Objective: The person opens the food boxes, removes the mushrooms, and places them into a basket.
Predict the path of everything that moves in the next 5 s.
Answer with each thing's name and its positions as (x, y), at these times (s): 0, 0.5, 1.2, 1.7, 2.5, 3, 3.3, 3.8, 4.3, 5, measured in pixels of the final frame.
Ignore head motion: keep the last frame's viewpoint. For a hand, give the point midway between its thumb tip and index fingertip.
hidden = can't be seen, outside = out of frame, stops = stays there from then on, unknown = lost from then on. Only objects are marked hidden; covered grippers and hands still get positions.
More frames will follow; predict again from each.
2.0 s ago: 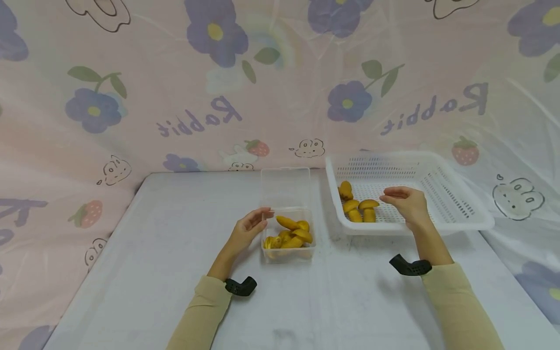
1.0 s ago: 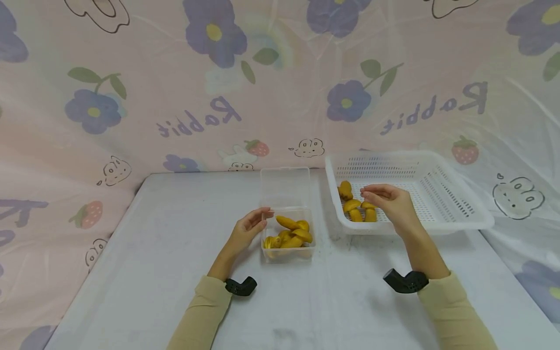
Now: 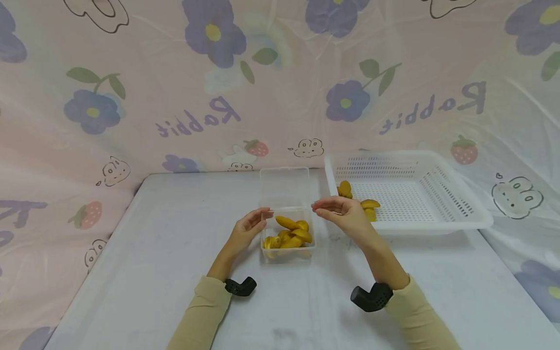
yellow mushroom with tapered stem: (274, 241) (274, 241) (274, 241) (274, 241) (274, 238) (277, 230) (277, 230) (279, 229) (284, 225) (300, 211)
right hand: (318, 210) (289, 224) (275, 239) (276, 240) (281, 228) (290, 221) (291, 222) (290, 226) (296, 222) (316, 210)

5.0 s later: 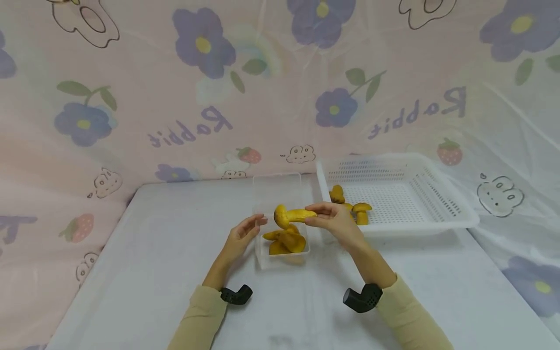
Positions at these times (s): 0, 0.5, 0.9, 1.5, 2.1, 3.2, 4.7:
yellow mushroom with tapered stem: (292, 216) (307, 200) (323, 184) (347, 171) (356, 171) hidden hidden
right hand: (309, 215) (324, 201) (340, 185) (364, 172) (371, 174) unknown

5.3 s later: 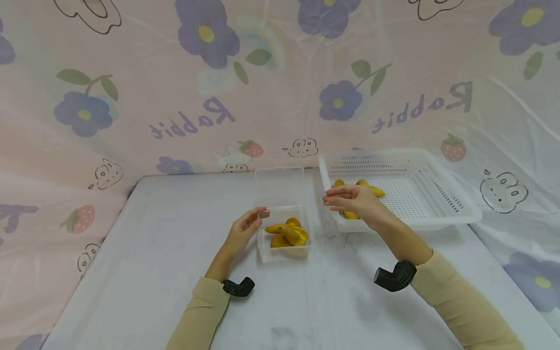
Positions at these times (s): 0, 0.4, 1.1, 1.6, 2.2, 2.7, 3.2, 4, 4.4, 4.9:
yellow mushroom with thick stem: (294, 234) (294, 234) (294, 234) (290, 233) (290, 234) (288, 229) (289, 224) (302, 210) (312, 203) (333, 196)
right hand: (331, 197) (315, 209) (292, 227) (285, 232) (286, 231) (292, 220) (299, 215) (315, 200) (325, 194) (347, 187)

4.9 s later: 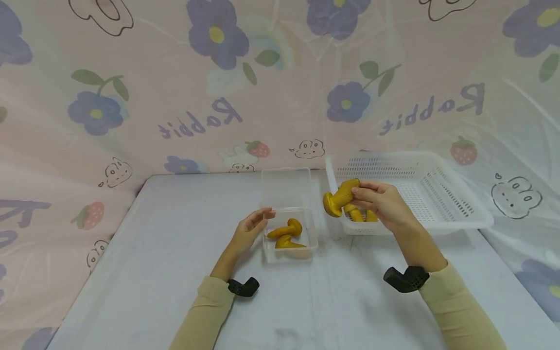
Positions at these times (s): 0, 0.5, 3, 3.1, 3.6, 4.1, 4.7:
yellow mushroom with thick stem: (340, 197) (353, 196) (391, 213) stops
right hand: (355, 188) (369, 186) unknown

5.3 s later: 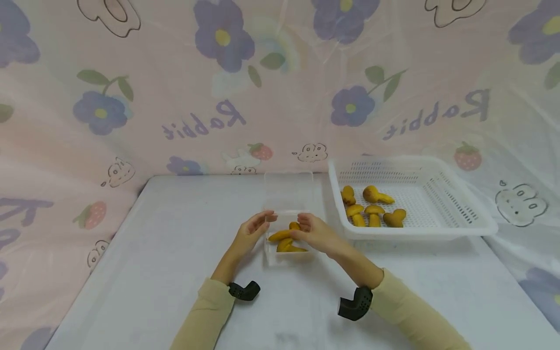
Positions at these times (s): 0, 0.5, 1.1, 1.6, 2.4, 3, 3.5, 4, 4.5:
slender yellow mushroom: (285, 233) (285, 233) (285, 233) (282, 232) (279, 232) (279, 232) (286, 223) (295, 216) (308, 206)
right hand: (298, 224) (295, 226) (295, 228) (292, 224) (288, 228) (287, 229) (296, 220) (308, 209) (324, 198)

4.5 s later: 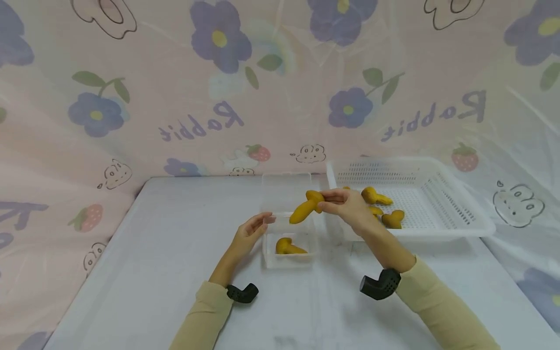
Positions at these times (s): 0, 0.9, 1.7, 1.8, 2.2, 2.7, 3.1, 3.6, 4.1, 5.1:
slender yellow mushroom: (306, 207) (356, 186) (390, 178) (393, 178) (403, 181) (408, 187) (408, 192) (401, 190) stops
right hand: (322, 200) (373, 178) (406, 172) (409, 172) (420, 175) (428, 184) (428, 188) (427, 183) (400, 178) (342, 198)

